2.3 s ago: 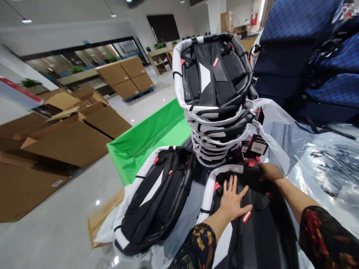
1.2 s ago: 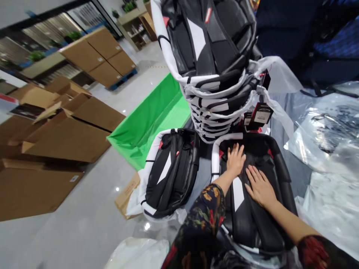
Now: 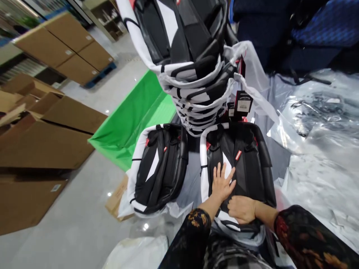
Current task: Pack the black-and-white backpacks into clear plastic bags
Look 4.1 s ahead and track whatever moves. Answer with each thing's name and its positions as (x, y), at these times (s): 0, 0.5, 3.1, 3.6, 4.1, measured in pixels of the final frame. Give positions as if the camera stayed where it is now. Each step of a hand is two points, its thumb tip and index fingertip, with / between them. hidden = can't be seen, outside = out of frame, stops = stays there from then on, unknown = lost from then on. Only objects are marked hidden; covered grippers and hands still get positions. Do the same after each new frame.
black-and-white backpack with red strap label: (236, 173) (235, 181) hidden (152, 160) (152, 160)
left hand: (235, 184)/(235, 170) (235, 197)/(234, 182) unknown
right hand: (234, 224)/(234, 221) (241, 177)/(239, 165) outside unknown

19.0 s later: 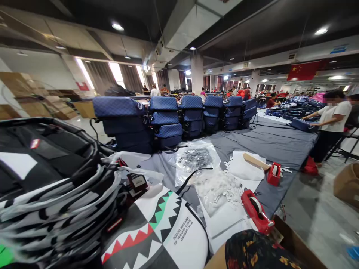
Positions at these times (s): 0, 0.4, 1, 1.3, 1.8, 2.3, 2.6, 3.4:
black-and-white shark-mouth backpack: hidden (157, 236) (165, 247) (169, 242) (174, 243) (171, 248) (174, 232) (183, 241)

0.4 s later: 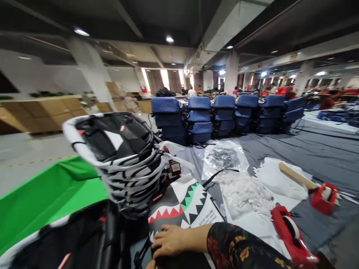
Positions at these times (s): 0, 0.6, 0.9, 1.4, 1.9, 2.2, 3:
black-and-white shark-mouth backpack: (185, 218) (191, 230) (195, 227) (198, 229) (194, 233) (203, 219) (213, 230)
right hand: (159, 257)/(156, 259) (185, 267)/(181, 268) (225, 265)/outside (221, 201)/(219, 205) (237, 259)/(231, 252) (233, 208)/(228, 207) (221, 210)/(231, 213)

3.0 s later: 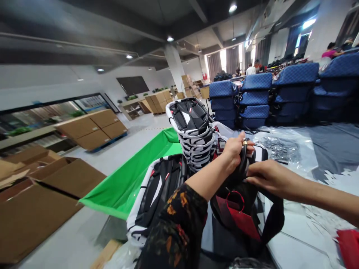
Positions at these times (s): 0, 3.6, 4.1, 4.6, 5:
black-and-white shark-mouth backpack: (241, 194) hidden (219, 190) stops
translucent white wrapping sheet: (306, 239) (306, 239) (300, 249) (297, 248) (297, 243)
right hand: (251, 184)/(261, 191) (289, 196)/(281, 196) (275, 225)/(278, 227) (275, 233)/(278, 240) (279, 247)/(274, 243)

